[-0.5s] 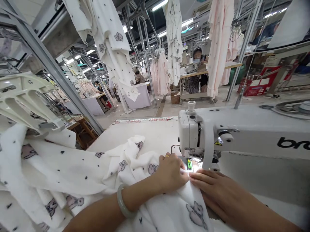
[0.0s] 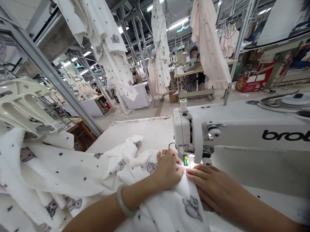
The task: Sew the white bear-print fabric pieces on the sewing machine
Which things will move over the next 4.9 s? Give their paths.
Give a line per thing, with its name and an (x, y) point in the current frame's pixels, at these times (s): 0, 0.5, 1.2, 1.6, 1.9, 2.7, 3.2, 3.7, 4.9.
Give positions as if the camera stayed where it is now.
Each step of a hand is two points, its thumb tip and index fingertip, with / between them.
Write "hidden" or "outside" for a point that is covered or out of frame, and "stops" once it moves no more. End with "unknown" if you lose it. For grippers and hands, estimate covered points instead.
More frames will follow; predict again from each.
white bear-print garment: (127, 174) (126, 173) (125, 182) (125, 183) (125, 182) (124, 174) (126, 177) (127, 177) (125, 175)
left hand: (181, 168)/(179, 168) (179, 162)/(180, 163) (191, 216)/(194, 180) (176, 190)/(184, 192) (179, 199)/(192, 192) (178, 179)/(188, 176) (187, 207)/(188, 180) (168, 171)/(172, 171) (177, 166)/(176, 171)
right hand: (196, 183)/(188, 182) (197, 174)/(190, 174) (200, 186)/(193, 188) (200, 185)/(202, 191) (201, 187)/(197, 187) (197, 178)/(190, 175) unknown

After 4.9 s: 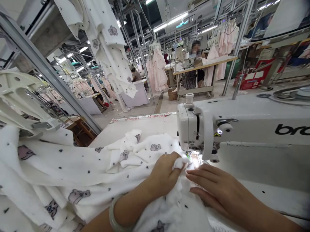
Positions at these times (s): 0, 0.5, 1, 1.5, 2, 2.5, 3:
left hand: (181, 163)/(180, 169) (177, 165)/(182, 167) (182, 181)/(177, 184) (180, 186)/(186, 184) (186, 181)/(179, 188) (184, 197)/(193, 190) (182, 177)/(190, 172)
right hand: (194, 185)/(186, 178) (188, 178)/(181, 180) (202, 196)/(194, 195) (205, 196)/(200, 205) (208, 191)/(208, 206) (203, 187)/(192, 183) (199, 175)/(189, 167)

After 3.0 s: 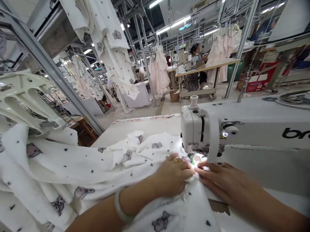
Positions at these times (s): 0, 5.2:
left hand: (185, 179)/(193, 175) (183, 167)/(184, 163)

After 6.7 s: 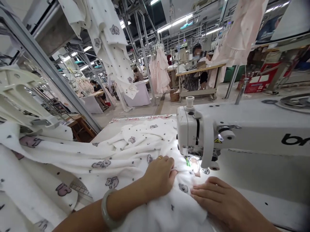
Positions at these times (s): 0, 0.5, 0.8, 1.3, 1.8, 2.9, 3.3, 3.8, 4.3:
white bear-print garment: (132, 164) (131, 157) (130, 159) (132, 163) (132, 163) (133, 164) (132, 164) (132, 162) (130, 162)
left hand: (173, 173)/(172, 172) (173, 155)/(174, 154) (179, 167)/(179, 161) (179, 161)/(171, 172) (191, 176)/(183, 167) (182, 174)/(181, 180) (185, 185)/(188, 184) (188, 182)/(189, 183) (187, 188)/(187, 186)

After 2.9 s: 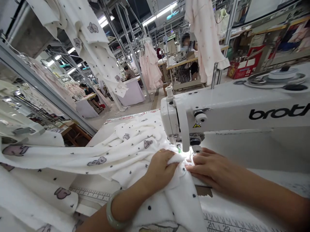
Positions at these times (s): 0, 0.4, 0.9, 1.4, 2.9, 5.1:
left hand: (174, 162)/(173, 168) (178, 172)/(181, 170) (180, 168)/(181, 169) (180, 174)/(181, 172) (167, 166)/(173, 161) (182, 190)/(187, 189)
right hand: (190, 172)/(193, 179) (192, 172)/(201, 182) (195, 169)/(200, 181) (193, 172)/(181, 168) (193, 187)/(187, 196) unknown

